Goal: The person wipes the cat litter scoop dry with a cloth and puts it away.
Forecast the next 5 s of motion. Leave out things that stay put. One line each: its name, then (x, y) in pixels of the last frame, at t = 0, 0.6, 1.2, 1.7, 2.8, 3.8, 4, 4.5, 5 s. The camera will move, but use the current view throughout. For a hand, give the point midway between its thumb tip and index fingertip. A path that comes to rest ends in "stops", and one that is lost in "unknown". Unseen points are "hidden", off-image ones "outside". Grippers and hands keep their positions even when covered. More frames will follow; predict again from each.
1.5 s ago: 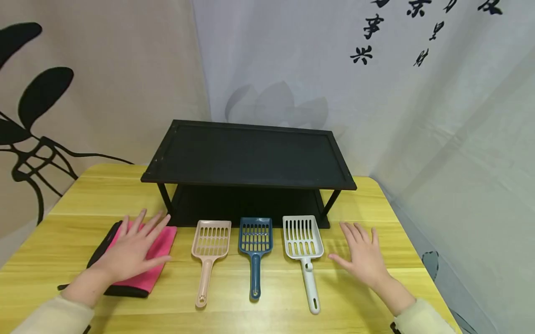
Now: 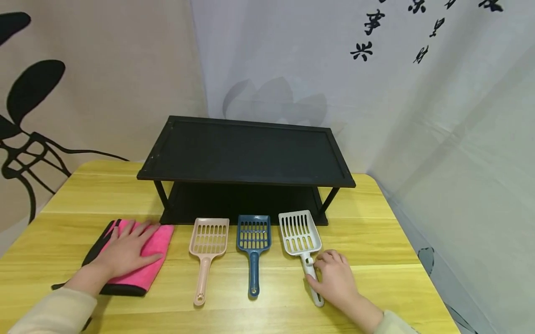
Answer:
pink cloth with black trim: (130, 258) (131, 257) (129, 253) (133, 249) (186, 226) (245, 242) (246, 241) (242, 242) (239, 234)
white litter scoop: (303, 246) (306, 238) (310, 237) (302, 236) (281, 239) (275, 242) (274, 241) (273, 239) (277, 238)
left hand: (158, 241) (160, 241) (150, 235) (144, 227) (203, 209) (265, 239) (266, 241) (261, 243) (253, 233)
right hand: (306, 272) (318, 258) (323, 256) (317, 254) (298, 257) (289, 256) (288, 255) (289, 253) (296, 252)

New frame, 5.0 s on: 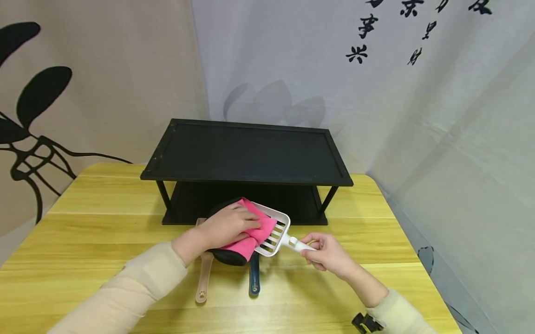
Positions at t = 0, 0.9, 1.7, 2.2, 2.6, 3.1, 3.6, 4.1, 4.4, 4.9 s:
pink cloth with black trim: (239, 232) (244, 226) (237, 234) (222, 217) (239, 229) (230, 235) (242, 231) (248, 240) (240, 240) (210, 226)
white litter scoop: (277, 236) (274, 235) (274, 243) (283, 240) (280, 232) (286, 234) (278, 244) (270, 245) (273, 244) (288, 228)
left hand: (253, 232) (260, 218) (254, 213) (236, 196) (255, 212) (247, 220) (260, 215) (266, 223) (259, 220) (231, 206)
right hand: (295, 250) (291, 248) (293, 253) (305, 250) (306, 242) (311, 243) (304, 248) (293, 246) (300, 245) (318, 237)

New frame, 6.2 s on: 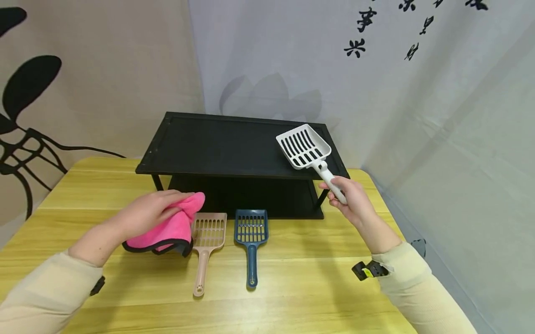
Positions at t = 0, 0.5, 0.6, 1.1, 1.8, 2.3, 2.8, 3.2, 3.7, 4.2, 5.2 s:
pink cloth with black trim: (166, 227) (166, 227) (165, 227) (164, 228) (160, 230) (157, 230) (156, 230) (157, 229) (157, 228) (157, 229) (181, 223)
white litter scoop: (311, 157) (311, 159) (311, 159) (311, 153) (309, 147) (309, 142) stops
blue litter scoop: (251, 239) (251, 239) (251, 239) (251, 239) (251, 239) (251, 239) (251, 239) (251, 239) (251, 239) (261, 232) (270, 235)
left hand: (183, 205) (183, 205) (183, 204) (183, 206) (178, 209) (175, 211) (173, 211) (173, 210) (174, 209) (175, 209) (199, 204)
right hand: (324, 179) (329, 192) (331, 198) (323, 190) (317, 185) (311, 179) (306, 195) (272, 239) (251, 254) (269, 247) (286, 244)

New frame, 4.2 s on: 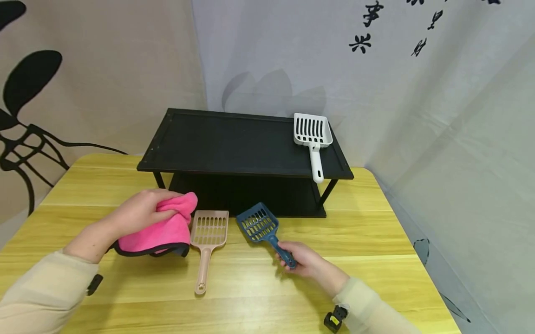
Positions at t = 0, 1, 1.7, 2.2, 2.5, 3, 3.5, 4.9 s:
pink cloth with black trim: (159, 227) (182, 221) (227, 226) (225, 221) (219, 215) (205, 212) (225, 216) (181, 212)
blue litter scoop: (263, 231) (272, 234) (258, 232) (258, 222) (261, 219) (263, 227) (249, 236) (268, 231)
left hand: (176, 207) (201, 202) (247, 217) (245, 225) (240, 221) (225, 213) (246, 215) (201, 209)
right hand: (271, 246) (289, 243) (275, 239) (276, 228) (278, 227) (282, 236) (269, 241) (287, 248)

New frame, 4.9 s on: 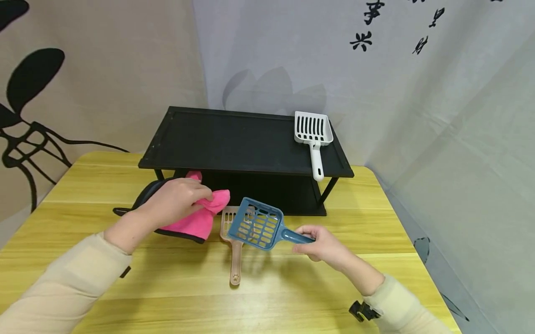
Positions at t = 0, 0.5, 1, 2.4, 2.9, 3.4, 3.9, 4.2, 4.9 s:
pink cloth with black trim: (182, 210) (183, 210) (219, 219) (175, 217) (173, 218) (173, 219) (172, 219) stops
blue litter scoop: (268, 228) (268, 223) (255, 223) (265, 201) (271, 166) (272, 158) (271, 157) (271, 155) (267, 143)
left hand: (202, 206) (203, 204) (235, 217) (195, 212) (193, 214) (193, 214) stops
right hand: (287, 246) (279, 242) (262, 243) (288, 219) (283, 186) (278, 177) (287, 188) (288, 187) (272, 170)

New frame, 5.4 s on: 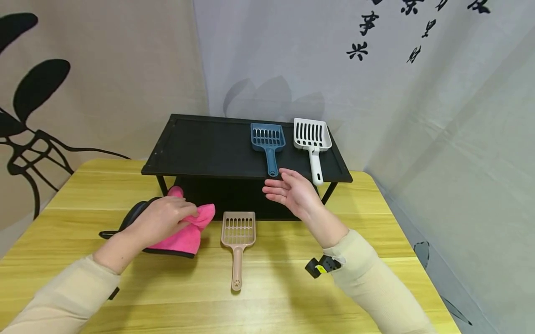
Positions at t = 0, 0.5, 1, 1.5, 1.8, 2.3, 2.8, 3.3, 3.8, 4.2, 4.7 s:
pink cloth with black trim: (170, 226) (169, 224) (171, 224) (171, 225) (170, 225) (169, 227) (172, 227) (191, 224) (212, 240) (214, 248) (206, 239)
pale pink litter scoop: (238, 242) (238, 242) (238, 242) (238, 242) (242, 241) (252, 240) (256, 238) (253, 240) (251, 239) (250, 243) (252, 237)
left hand: (189, 221) (187, 219) (188, 210) (185, 209) (184, 208) (185, 210) (188, 212) (206, 208) (232, 230) (237, 245) (228, 236)
right hand: (277, 171) (266, 212) (246, 249) (234, 256) (237, 255) (254, 247) (262, 245) (259, 247) (258, 246) (259, 248) (260, 243)

